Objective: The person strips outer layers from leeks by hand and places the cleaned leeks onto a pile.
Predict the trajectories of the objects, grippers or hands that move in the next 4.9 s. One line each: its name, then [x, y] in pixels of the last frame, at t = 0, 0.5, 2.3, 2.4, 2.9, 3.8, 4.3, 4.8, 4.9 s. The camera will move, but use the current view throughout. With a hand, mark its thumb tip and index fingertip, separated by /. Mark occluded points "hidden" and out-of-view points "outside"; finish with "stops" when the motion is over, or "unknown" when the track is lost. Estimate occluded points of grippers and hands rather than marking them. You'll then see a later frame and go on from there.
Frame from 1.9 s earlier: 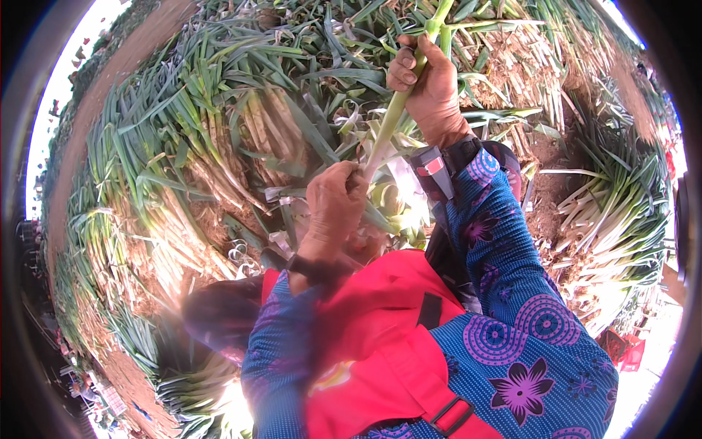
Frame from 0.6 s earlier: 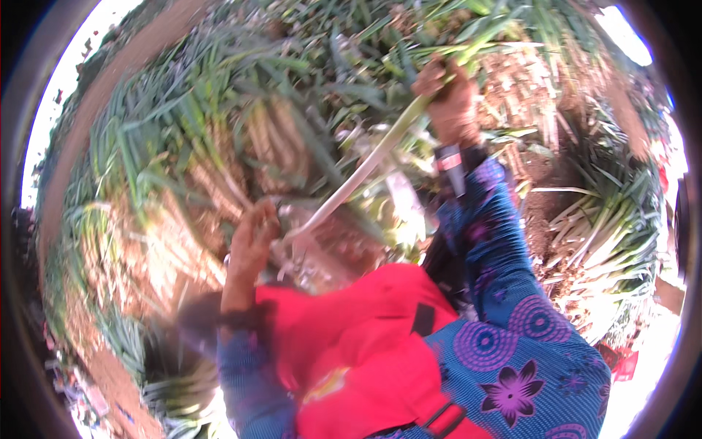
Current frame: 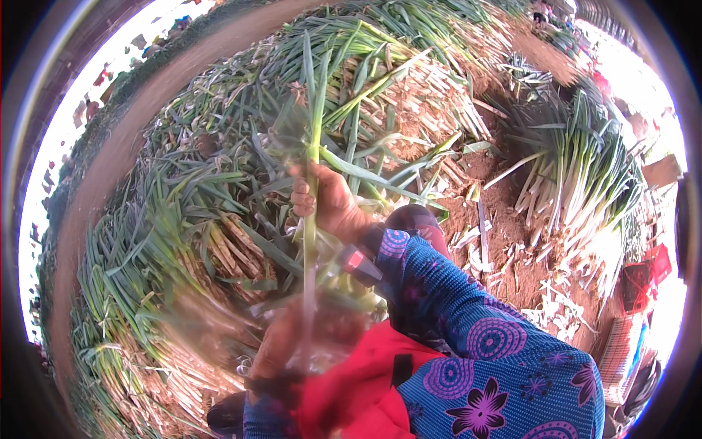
slender leek with white stalk: [310, 214] [325, 209] [650, 257] hidden hidden hidden hidden hidden hidden
leek with broad green leaves: hidden hidden hidden hidden hidden [150, 296] [151, 293] [147, 337] [152, 344]
left hand: [288, 302]/[312, 295] [299, 361]/[308, 365] [360, 299]/[355, 295] [322, 313]/[318, 307] [196, 319]/[199, 317] [159, 345]/[160, 340] [167, 336]/[169, 332] [203, 298]/[210, 297] [208, 290]/[216, 289]
right hand: [310, 163]/[295, 172] [339, 145]/[318, 156] [572, 197]/[570, 190] [481, 185]/[477, 180] [283, 227]/[281, 233] [235, 308]/[238, 299] [212, 299]/[213, 292] [260, 322]/[260, 319] [273, 331]/[272, 326]

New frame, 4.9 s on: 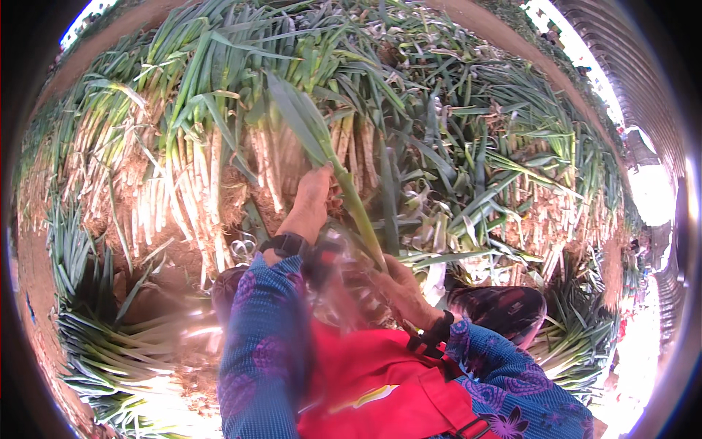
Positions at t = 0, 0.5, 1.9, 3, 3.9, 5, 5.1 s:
leek with broad green leaves: [341, 176] [408, 200] [451, 239] [416, 292] [381, 252] [328, 220] [329, 214]
left hand: [331, 163]/[336, 170] [381, 154]/[377, 146] [374, 191]/[375, 179] [396, 221]/[404, 206] [374, 175]/[373, 162] [324, 151]/[314, 138] [326, 150]/[315, 136]
right hand: [375, 268]/[367, 260] [396, 200]/[387, 192] [370, 210]/[374, 203] [378, 230]/[374, 239] [381, 225]/[388, 211] [401, 304]/[397, 296] [402, 299]/[400, 291]

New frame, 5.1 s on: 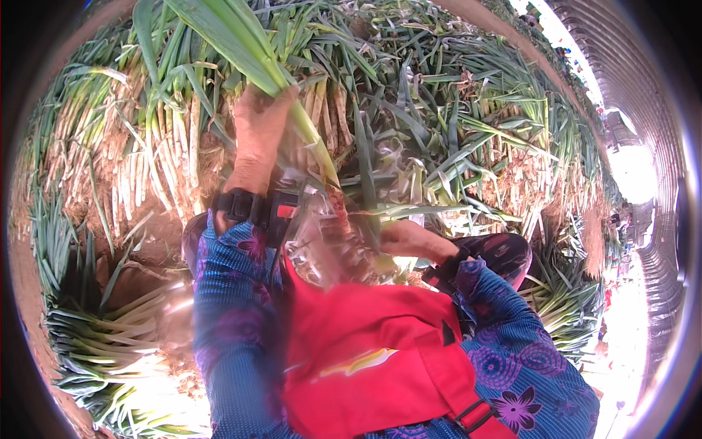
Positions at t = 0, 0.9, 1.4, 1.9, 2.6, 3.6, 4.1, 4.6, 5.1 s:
leek with broad green leaves: [301, 117] [313, 132] [295, 120] [232, 131] [397, 141] [481, 167] [496, 181] [492, 182] [489, 182]
left hand: [297, 90]/[287, 81] [316, 104]/[305, 97] [286, 81]/[299, 83] [193, 85]/[209, 87] [371, 113]/[359, 89] [436, 171]/[435, 167] [354, 142]/[353, 144] [379, 215]/[371, 189] [400, 180]/[402, 184]
right hand: [379, 241]/[377, 234] [333, 169]/[334, 167] [362, 170]/[356, 170] [467, 181]/[461, 180] [393, 103]/[383, 107] [518, 135]/[505, 141] [539, 153]/[527, 155] [547, 157]/[537, 158] [547, 158]/[538, 159]

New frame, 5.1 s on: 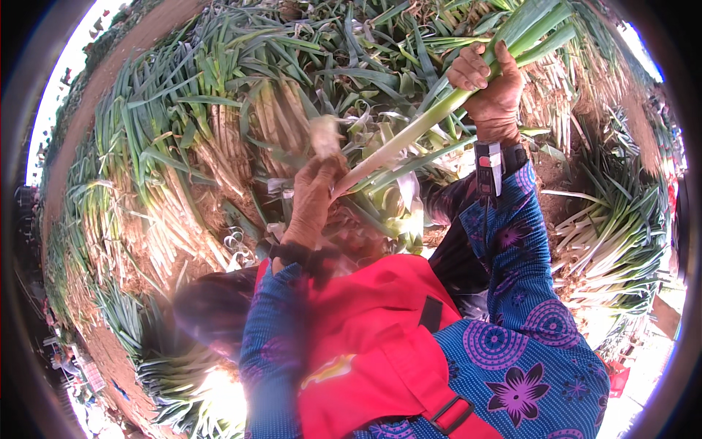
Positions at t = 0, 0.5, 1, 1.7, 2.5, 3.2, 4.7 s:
leek with broad green leaves: [433, 115] [445, 117] [459, 105] [420, 114] [417, 111] [414, 112] [410, 109]
left hand: [333, 160]/[342, 161] [245, 187]/[250, 189] [233, 209]/[213, 189] [356, 155]/[348, 148] [350, 164]/[349, 154] [309, 154]/[319, 156] [297, 205]/[293, 191]
right hand: [503, 45]/[486, 53] [527, 53]/[513, 59] [533, 64]/[516, 67] [474, 59]/[461, 69] [455, 61]/[451, 73] [474, 50]/[459, 58] [473, 61]/[458, 66]

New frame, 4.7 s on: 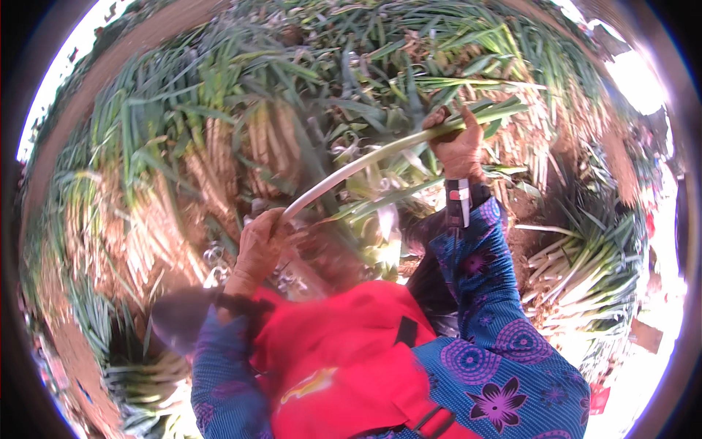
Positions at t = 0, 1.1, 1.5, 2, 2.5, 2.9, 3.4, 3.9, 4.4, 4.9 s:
leek with broad green leaves: [400, 144] [138, 418] hidden hidden hidden hidden hidden hidden hidden hidden
thick leek with brownish stalk: hidden hidden hidden [194, 160] [194, 160] [194, 160] [194, 160] [194, 145] [197, 144] [251, 170]
left hand: [286, 224]/[284, 210] [179, 418]/[183, 408] [156, 355]/[152, 350] [172, 180]/[172, 174] [165, 186]/[166, 178] [148, 191]/[150, 184] [137, 199]/[138, 192] [146, 202]/[147, 198] [185, 182]/[189, 181] [233, 150]/[245, 150]
right hand: [462, 103]/[448, 107] [95, 301]/[97, 301] [287, 194]/[282, 199] [303, 202]/[301, 205] [283, 192]/[279, 184] [352, 245]/[354, 239] [236, 208]/[240, 206] [200, 188]/[201, 195] [257, 187]/[246, 199] [376, 284]/[360, 283]

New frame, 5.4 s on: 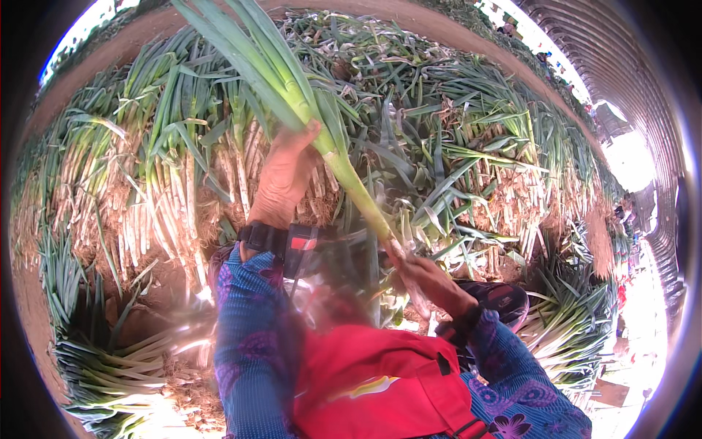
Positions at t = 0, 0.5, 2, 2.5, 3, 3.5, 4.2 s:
thick leek with brownish stalk: [338, 162] [323, 167] [324, 184] [269, 159] [260, 166] [268, 179] [256, 181]
left hand: [314, 123]/[317, 112] [316, 146]/[310, 134] [307, 140]/[336, 148] [215, 112]/[262, 113] [219, 125]/[248, 129] [226, 131]/[251, 132] [209, 135]/[228, 140]
right hand: [404, 268]/[392, 266] [337, 173]/[334, 170] [320, 221]/[313, 227] [360, 260]/[366, 261] [354, 221]/[348, 215] [313, 237]/[303, 226] [353, 206]/[352, 209]

